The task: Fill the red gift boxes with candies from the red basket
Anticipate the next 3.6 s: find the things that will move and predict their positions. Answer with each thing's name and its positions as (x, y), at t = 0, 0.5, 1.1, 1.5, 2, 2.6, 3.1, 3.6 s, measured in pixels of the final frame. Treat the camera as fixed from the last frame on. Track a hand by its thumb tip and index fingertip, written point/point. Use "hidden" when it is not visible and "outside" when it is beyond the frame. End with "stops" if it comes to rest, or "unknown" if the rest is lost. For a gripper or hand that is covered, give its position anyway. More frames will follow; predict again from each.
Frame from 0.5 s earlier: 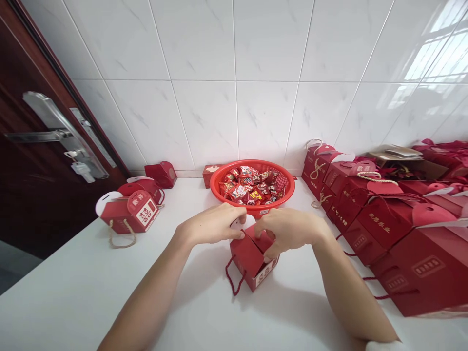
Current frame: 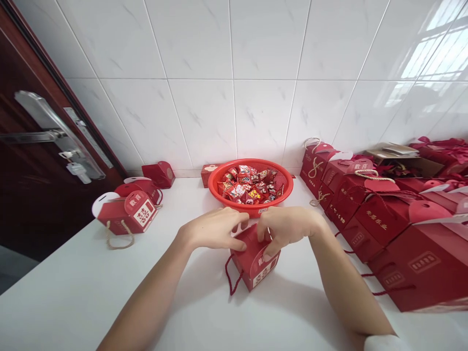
red gift box with dark red cord handles: (254, 258) (259, 261) (262, 246) (263, 246) (268, 240) (291, 211) outside outside
right hand: (262, 266)/(274, 252) (263, 259)/(256, 233) (271, 227)/(277, 223) (259, 228)/(263, 232) (266, 214)/(270, 220) (302, 171)/(302, 192) unknown

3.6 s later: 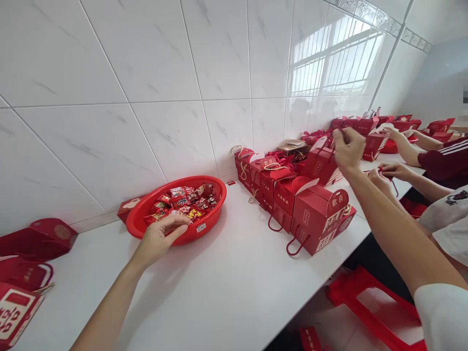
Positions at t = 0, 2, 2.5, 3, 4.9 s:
red gift box with beige rope handles: (13, 314) (13, 314) (13, 314) (4, 315) (178, 268)
left hand: (192, 226)/(190, 223) (186, 221)/(189, 223) (85, 221)/(83, 216) (33, 284)/(15, 305) unknown
right hand: (337, 129)/(338, 141) (239, 123)/(251, 124) (143, 141)/(149, 147) (183, 177)/(187, 182) (182, 286)/(185, 258)

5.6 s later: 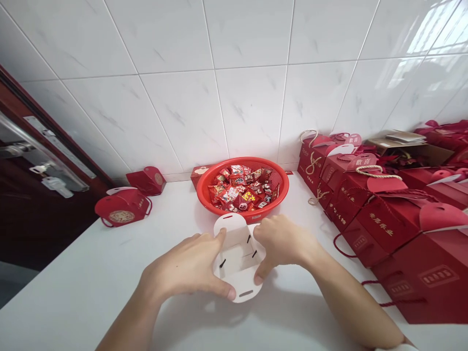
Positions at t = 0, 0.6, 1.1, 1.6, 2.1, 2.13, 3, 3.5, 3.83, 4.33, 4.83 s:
red gift box with beige rope handles: (238, 260) (231, 267) (236, 256) (232, 258) stops
bunch of red and white wrapped candies: hidden hidden hidden hidden hidden hidden hidden (248, 183) (249, 183) (259, 174) (263, 165)
left hand: (235, 296)/(226, 254) (227, 287)/(221, 247) (238, 273)/(228, 243) (227, 203)/(230, 198) (245, 213)/(252, 200) (244, 213)/(251, 201) (234, 214)/(243, 213) (245, 183)/(242, 176) (247, 183)/(245, 177) (247, 209)/(251, 208) (242, 215)/(245, 212)
right hand: (254, 288)/(268, 255) (254, 284)/(256, 253) (262, 261)/(262, 236) (255, 192)/(255, 191) (251, 183)/(251, 182) (251, 183)/(250, 182) (252, 184)/(252, 183) (245, 187)/(248, 191) (246, 189)/(251, 190) (254, 173)/(260, 175) (261, 166)/(264, 168)

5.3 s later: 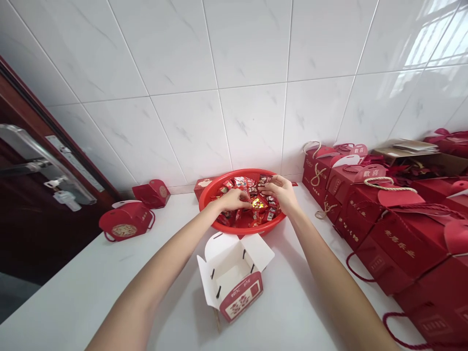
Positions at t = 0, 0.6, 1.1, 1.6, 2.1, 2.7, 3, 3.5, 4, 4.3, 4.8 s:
bunch of red and white wrapped candies: (265, 183) (263, 188) (265, 187) (264, 188) (262, 188) (269, 182) (273, 181) (276, 180) (269, 184) (265, 183) (274, 182)
left hand: (252, 208)/(249, 208) (251, 195)/(244, 193) (245, 229)/(251, 225) (252, 196)/(241, 199) (253, 191)/(245, 197) (250, 196)/(247, 192) (248, 204)/(252, 207) (258, 218)/(271, 216) (259, 190)/(261, 183) (259, 182)/(257, 175) (260, 194)/(263, 195)
right hand: (264, 185)/(268, 182) (261, 188)/(263, 183) (257, 192)/(263, 190) (258, 188)/(261, 189) (256, 192)/(259, 191) (264, 180)/(266, 180) (269, 177)/(270, 178) (271, 177)/(272, 178) (267, 178)/(268, 179) (261, 181)/(263, 185) (274, 176)/(277, 180)

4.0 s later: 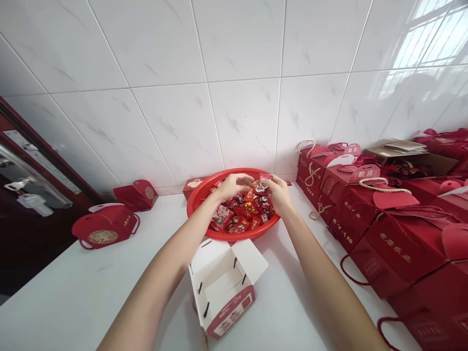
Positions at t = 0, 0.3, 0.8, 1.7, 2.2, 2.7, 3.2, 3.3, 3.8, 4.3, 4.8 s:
left hand: (252, 190)/(254, 183) (252, 182)/(250, 175) (253, 194)/(256, 195) (245, 208)/(254, 192) (254, 206)/(252, 205) (259, 183)/(255, 186) (249, 175)/(247, 179) (248, 173)/(246, 178) (251, 176)/(249, 179) stops
right hand: (260, 179)/(261, 179) (253, 182)/(256, 186) (268, 176)/(271, 181) (269, 175)/(273, 181) (268, 176)/(273, 181) (269, 176)/(272, 179) (268, 175)/(271, 177) (267, 176)/(269, 177) (263, 176)/(264, 179) (259, 177)/(261, 179) (260, 178)/(261, 181)

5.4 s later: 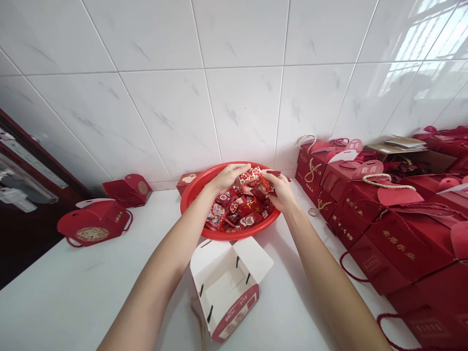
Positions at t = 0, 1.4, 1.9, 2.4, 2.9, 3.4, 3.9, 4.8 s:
left hand: (253, 166)/(252, 173) (251, 174)/(254, 165) (256, 172)/(253, 167) (259, 171)/(256, 175) (233, 184)/(230, 178) (237, 197)/(237, 183) (247, 203)/(248, 206) (238, 205)/(240, 190)
right hand: (260, 172)/(263, 174) (264, 170)/(268, 172) (266, 176)/(266, 166) (260, 172)/(265, 172) (266, 170)/(272, 172) stops

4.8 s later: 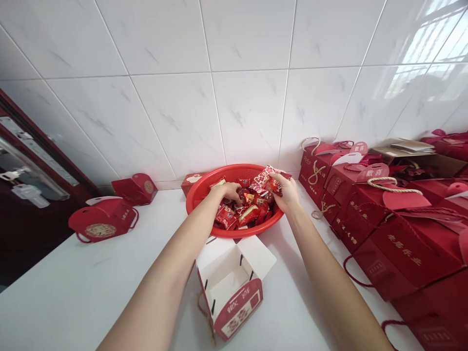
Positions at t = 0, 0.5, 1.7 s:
left hand: (241, 205)/(243, 191) (247, 193)/(245, 189) (245, 187)/(246, 178)

